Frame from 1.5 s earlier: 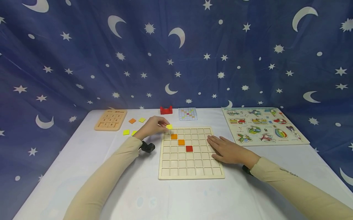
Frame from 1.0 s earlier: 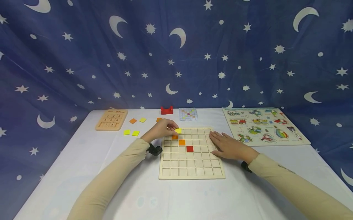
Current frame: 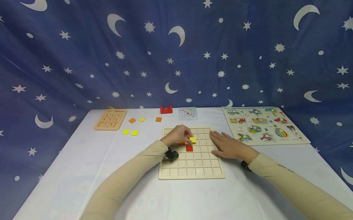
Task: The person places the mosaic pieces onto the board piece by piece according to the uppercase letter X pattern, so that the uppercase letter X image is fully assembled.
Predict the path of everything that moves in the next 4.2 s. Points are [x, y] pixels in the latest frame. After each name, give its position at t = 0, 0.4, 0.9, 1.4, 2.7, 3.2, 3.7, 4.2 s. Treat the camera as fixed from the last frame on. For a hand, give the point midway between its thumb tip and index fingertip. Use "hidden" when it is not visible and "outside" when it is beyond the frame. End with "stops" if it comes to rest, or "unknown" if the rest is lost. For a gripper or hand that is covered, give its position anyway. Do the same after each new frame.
left hand: [192, 141] [194, 142] [192, 141] [193, 142] [153, 127] [138, 129] [133, 132] [135, 133]

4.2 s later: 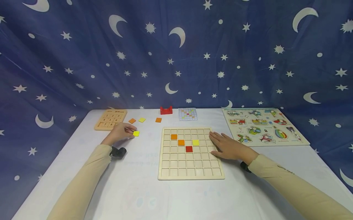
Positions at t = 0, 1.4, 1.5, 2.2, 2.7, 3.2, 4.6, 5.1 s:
yellow square tile: [136, 133] [142, 133] [142, 133] [142, 134] [144, 131] [148, 127] [192, 131] [199, 133]
left hand: [135, 133] [140, 134] [140, 134] [141, 135] [143, 132] [148, 128] [191, 133] [198, 134]

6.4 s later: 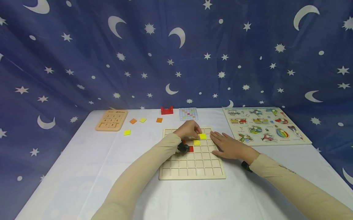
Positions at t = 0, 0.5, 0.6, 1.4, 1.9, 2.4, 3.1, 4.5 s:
left hand: [200, 137] [201, 137] [200, 137] [183, 132] [169, 125] [161, 119] [160, 120] [158, 123]

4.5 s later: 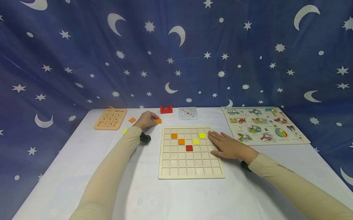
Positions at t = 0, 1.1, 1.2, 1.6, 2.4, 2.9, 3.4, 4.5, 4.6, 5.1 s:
orange square tile: [158, 121] [159, 121] [160, 121] [167, 123] [189, 140] [196, 152] [197, 153] stops
left hand: [158, 122] [159, 123] [160, 123] [167, 124] [188, 140] [195, 152] [196, 155] [195, 155] [195, 155] [189, 147]

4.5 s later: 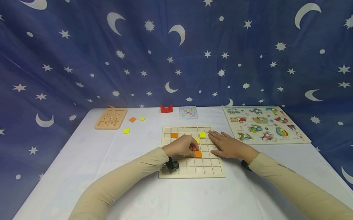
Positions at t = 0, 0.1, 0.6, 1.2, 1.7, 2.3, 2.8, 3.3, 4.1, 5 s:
orange square tile: [132, 120] [132, 120] [132, 120] [132, 120] [132, 120] [133, 119] [133, 121] [134, 123] [141, 126] [142, 126]
left hand: [196, 154] [196, 154] [189, 146] [162, 123] [137, 115] [132, 119] [133, 121] [133, 123] [141, 126] [141, 127]

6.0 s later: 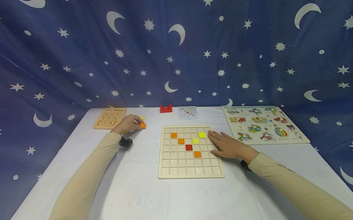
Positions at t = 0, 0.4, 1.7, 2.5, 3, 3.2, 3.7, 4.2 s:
orange square tile: [143, 126] [143, 126] [189, 146] [205, 160] stops
left hand: [142, 127] [143, 127] [188, 147] [204, 161] [204, 162] [204, 161] [204, 161] [194, 150]

